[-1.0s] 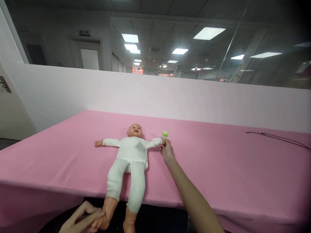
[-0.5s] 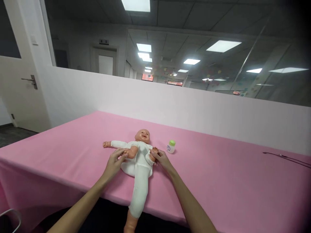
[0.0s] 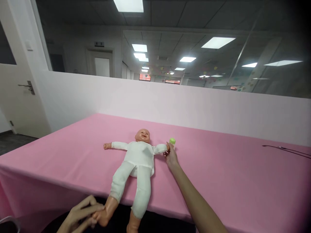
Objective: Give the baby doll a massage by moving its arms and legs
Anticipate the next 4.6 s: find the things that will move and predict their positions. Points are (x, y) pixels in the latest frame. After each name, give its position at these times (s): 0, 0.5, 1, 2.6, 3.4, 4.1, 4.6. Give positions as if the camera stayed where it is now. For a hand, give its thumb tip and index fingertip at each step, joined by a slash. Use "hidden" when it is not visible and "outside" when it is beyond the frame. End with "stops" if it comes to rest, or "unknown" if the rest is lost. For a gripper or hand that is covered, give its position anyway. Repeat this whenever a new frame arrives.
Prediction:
left hand: (94, 218)/(104, 210) (127, 156)/(131, 154) (107, 192)/(115, 186) (105, 198)/(112, 193) (103, 202)/(110, 200) (93, 203)/(101, 201) (117, 156)/(121, 154)
right hand: (167, 142)/(167, 146) (156, 146)/(154, 149) (165, 141)/(163, 143) (165, 140)/(164, 142) (165, 140)/(164, 143) (166, 141)/(166, 144) (162, 142)/(162, 146)

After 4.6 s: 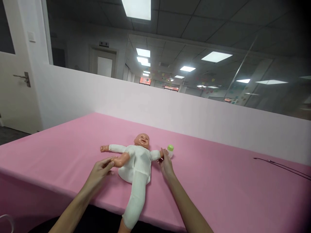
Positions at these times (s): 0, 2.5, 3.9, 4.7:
left hand: (117, 160)/(119, 158) (119, 139)/(115, 143) (116, 138)/(118, 143) (118, 138)/(117, 146)
right hand: (162, 148)/(161, 152) (171, 226)/(167, 208) outside/(135, 230) outside/(143, 213)

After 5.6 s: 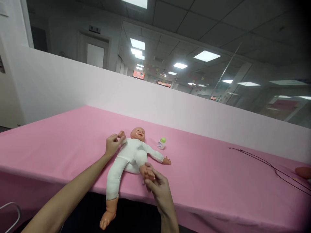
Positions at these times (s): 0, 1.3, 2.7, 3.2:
right hand: (143, 179)/(144, 166) (140, 224)/(137, 201) (137, 223)/(136, 203) (130, 197)/(132, 180)

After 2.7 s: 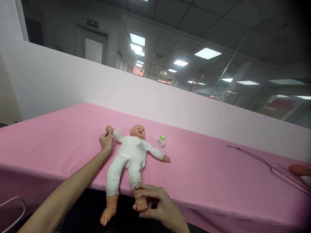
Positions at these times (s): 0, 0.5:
left hand: (113, 129)/(112, 138) (119, 131)/(117, 139)
right hand: (138, 219)/(136, 200) (130, 194)/(132, 178)

